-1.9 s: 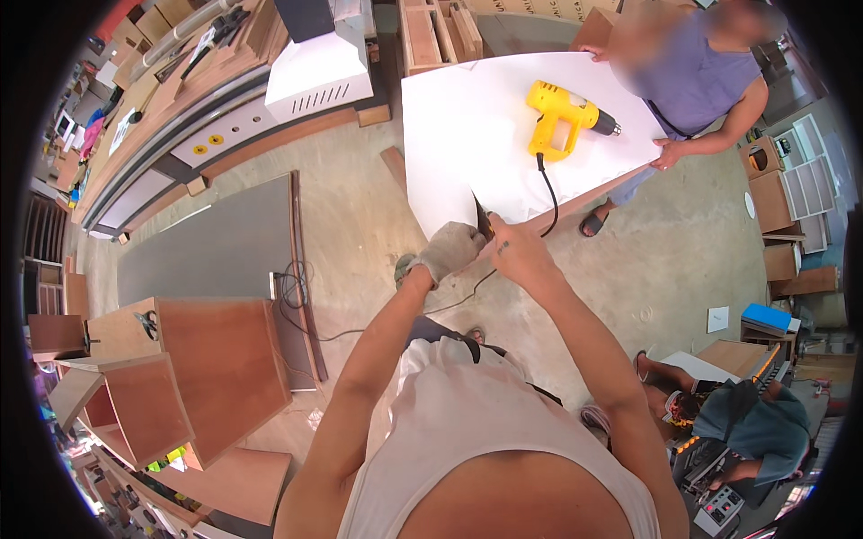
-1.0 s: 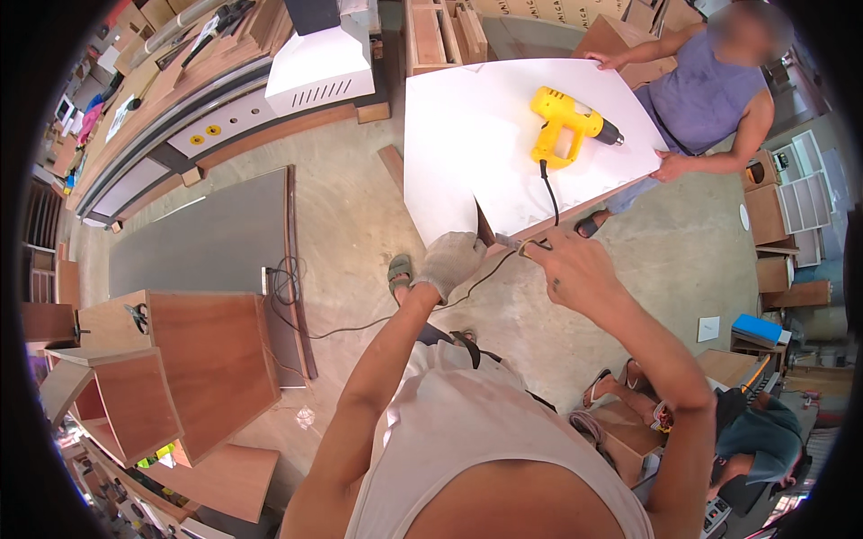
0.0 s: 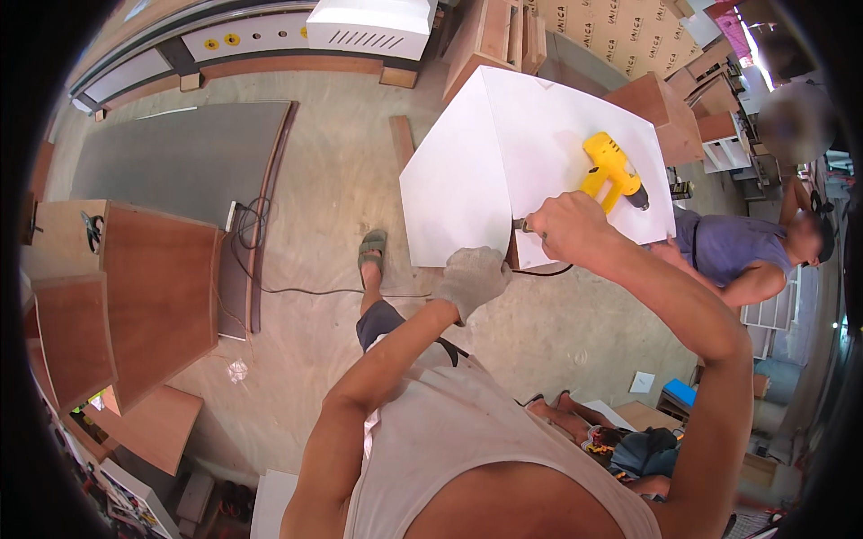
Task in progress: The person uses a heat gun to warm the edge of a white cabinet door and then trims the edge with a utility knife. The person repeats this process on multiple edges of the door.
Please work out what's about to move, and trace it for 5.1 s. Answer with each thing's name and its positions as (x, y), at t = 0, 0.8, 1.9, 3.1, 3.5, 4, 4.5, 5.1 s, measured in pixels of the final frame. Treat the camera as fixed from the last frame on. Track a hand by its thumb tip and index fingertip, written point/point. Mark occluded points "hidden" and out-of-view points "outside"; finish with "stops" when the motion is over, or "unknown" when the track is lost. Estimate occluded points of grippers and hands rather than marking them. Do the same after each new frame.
metal-bladed knife: (527, 224) (545, 346) (483, 348) (412, 407) (402, 492) (443, 492) (568, 188) (532, 154)
left hand: (502, 268)/(491, 266) (467, 239)/(477, 229) (474, 258)/(491, 255) (485, 236)/(509, 237) (489, 228)/(512, 229) (487, 248)/(505, 252) (471, 264)/(488, 266) (455, 277)/(466, 281)
right hand: (559, 230)/(549, 232) (526, 365)/(538, 339) (469, 344)/(445, 351) (407, 397)/(396, 378) (400, 487)/(404, 479) (445, 480)/(444, 478) (524, 211)/(546, 212) (514, 178)/(534, 175)

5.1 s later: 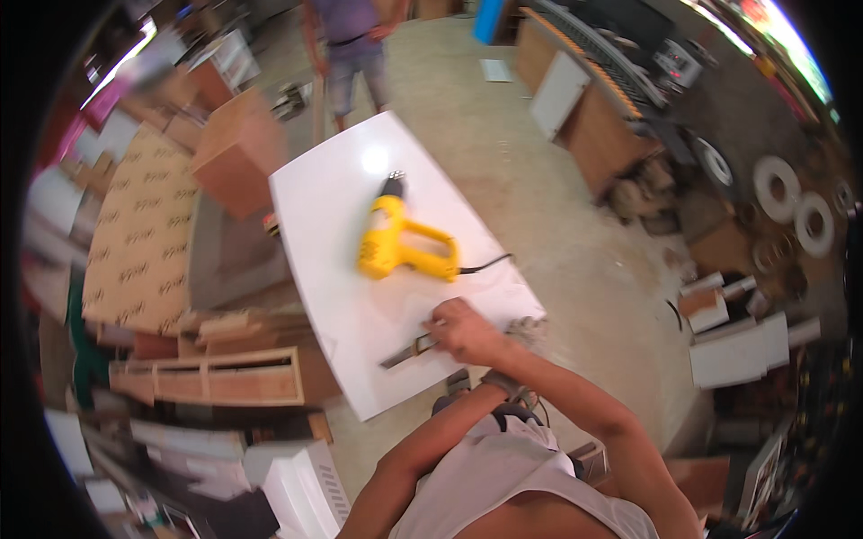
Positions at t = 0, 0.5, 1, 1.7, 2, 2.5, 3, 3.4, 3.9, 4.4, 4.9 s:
yellow heat gun: (391, 236) (391, 234) (521, 213) (557, 484) (554, 480) (543, 462) (522, 453) (500, 445) (497, 434) (519, 420) (525, 410)
left hand: (544, 352)/(541, 338) (562, 336)/(558, 316) (539, 328)/(535, 326) (507, 300)/(519, 302) (498, 294)/(507, 290) (529, 295)/(532, 286) (537, 301)/(543, 294) (538, 303)/(543, 296) (539, 302)/(542, 296) stops
right hand: (442, 342)/(429, 323) (409, 275)/(415, 246) (534, 248)/(551, 235) (545, 489)/(546, 489) (542, 489)/(542, 484) (534, 471)/(527, 467) (494, 480)/(504, 467) (473, 472)/(485, 460) (474, 460)/(483, 446) (492, 442)/(499, 434) (499, 429)/(505, 419)

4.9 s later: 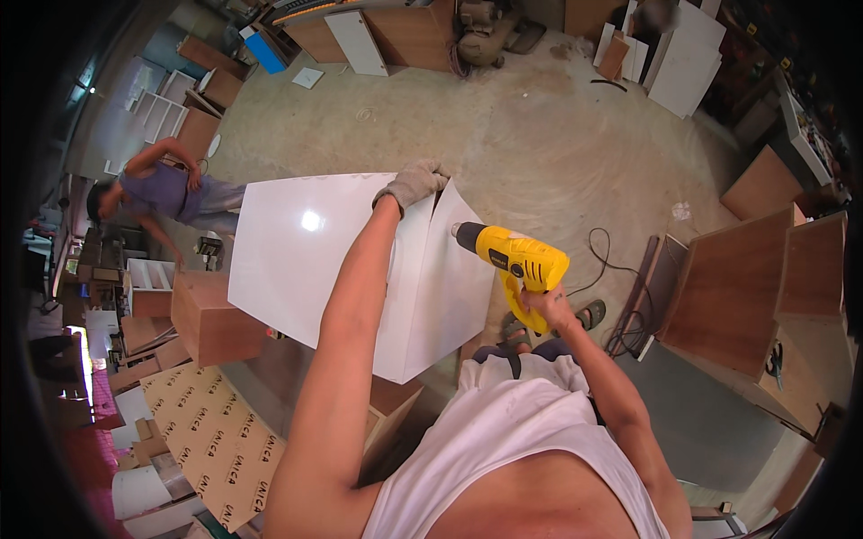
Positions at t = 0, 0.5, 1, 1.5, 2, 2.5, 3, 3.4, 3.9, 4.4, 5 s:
yellow heat gun: (520, 260) (523, 245) (528, 230) (520, 257) (505, 334) (513, 308) (514, 262) (514, 278) (524, 243) (531, 257) (520, 255)
right hand: (523, 295)/(520, 282) (526, 276)/(522, 263) (533, 264)/(530, 253) (533, 295)/(528, 280) (532, 361)/(525, 337) (531, 344)/(525, 326) (525, 305)/(522, 291) (527, 314)/(524, 304) (521, 274)/(522, 267) (545, 290)/(541, 283) (531, 293)/(529, 282)

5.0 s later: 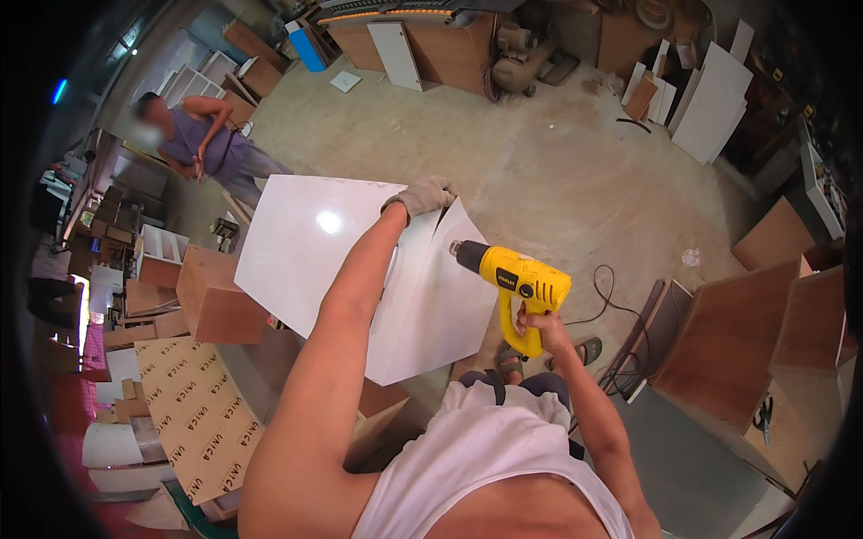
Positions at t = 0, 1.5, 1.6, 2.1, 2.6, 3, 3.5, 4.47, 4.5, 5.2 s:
yellow heat gun: (519, 280) (531, 310) (536, 295) (529, 310) (541, 289) (555, 269) (551, 266) (545, 320) (544, 320) (539, 339)
left hand: (450, 201)/(451, 196) (465, 198)/(470, 191) stops
right hand: (524, 318)/(525, 308) (544, 349)/(541, 335) (543, 339)/(542, 324) (545, 346)/(543, 332) (552, 331)/(549, 315) (553, 305)/(554, 295) (552, 297)/(553, 289) (569, 349)/(560, 336) (567, 349)/(558, 336) (557, 371)/(556, 351)

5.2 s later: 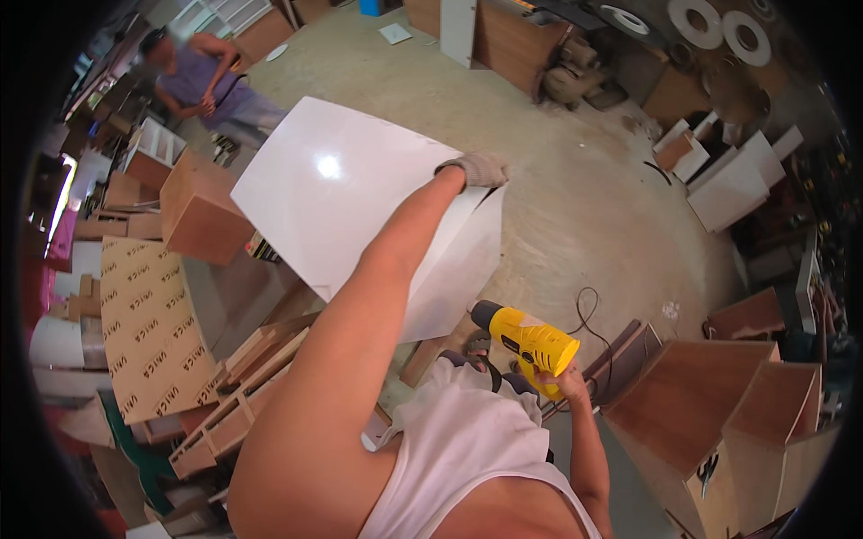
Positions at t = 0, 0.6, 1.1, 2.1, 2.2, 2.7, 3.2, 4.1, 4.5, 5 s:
yellow heat gun: (529, 340) (532, 300) (532, 266) (532, 270) (528, 277) (520, 292) (494, 328) (464, 358) (495, 321) (497, 311)
left hand: (503, 182)/(503, 177) (496, 181)/(500, 177) (489, 182)/(490, 178) (487, 182)/(486, 178) (488, 182)/(488, 178) (491, 182)/(491, 176) (491, 179)/(493, 174) (493, 179)/(494, 173) (491, 178)/(494, 173) (488, 182)/(485, 177)
right hand: (538, 375)/(541, 356) (523, 347)/(524, 328) (521, 308)/(523, 291) (523, 309)/(524, 291) (522, 315)/(522, 297) (514, 337)/(516, 316) (502, 366)/(501, 340) (483, 383)/(478, 364) (500, 362)/(501, 336) (497, 352)/(497, 331)

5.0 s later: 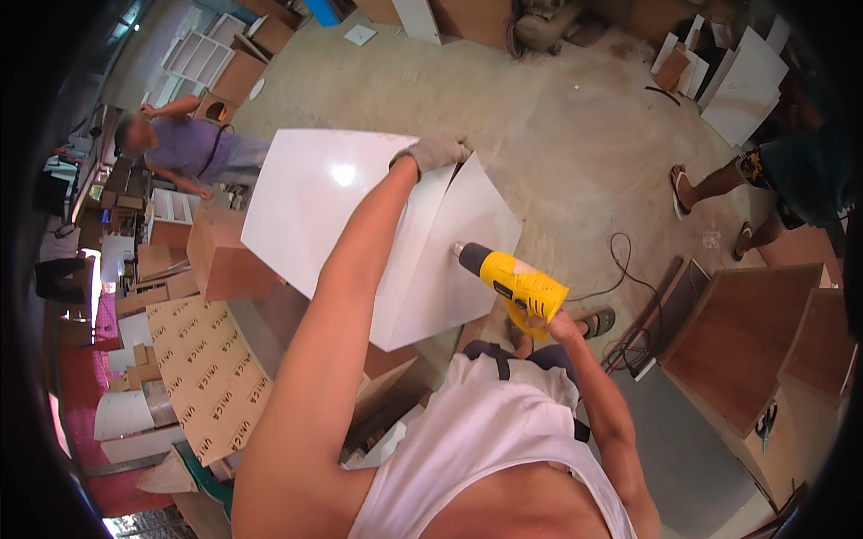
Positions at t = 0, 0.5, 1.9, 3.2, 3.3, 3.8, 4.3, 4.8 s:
yellow heat gun: (518, 284) (537, 248) (538, 240) (517, 277) (516, 269) (509, 293) (533, 256) (538, 238)
left hand: (470, 157)/(467, 153) (453, 162)/(452, 160) stops
right hand: (527, 327)/(523, 305) (528, 282)/(531, 265) (537, 284)/(534, 264) (529, 317)/(522, 297) (529, 313)/(522, 294) (529, 332)/(522, 313) (534, 296)/(531, 278) (532, 276)/(532, 258)

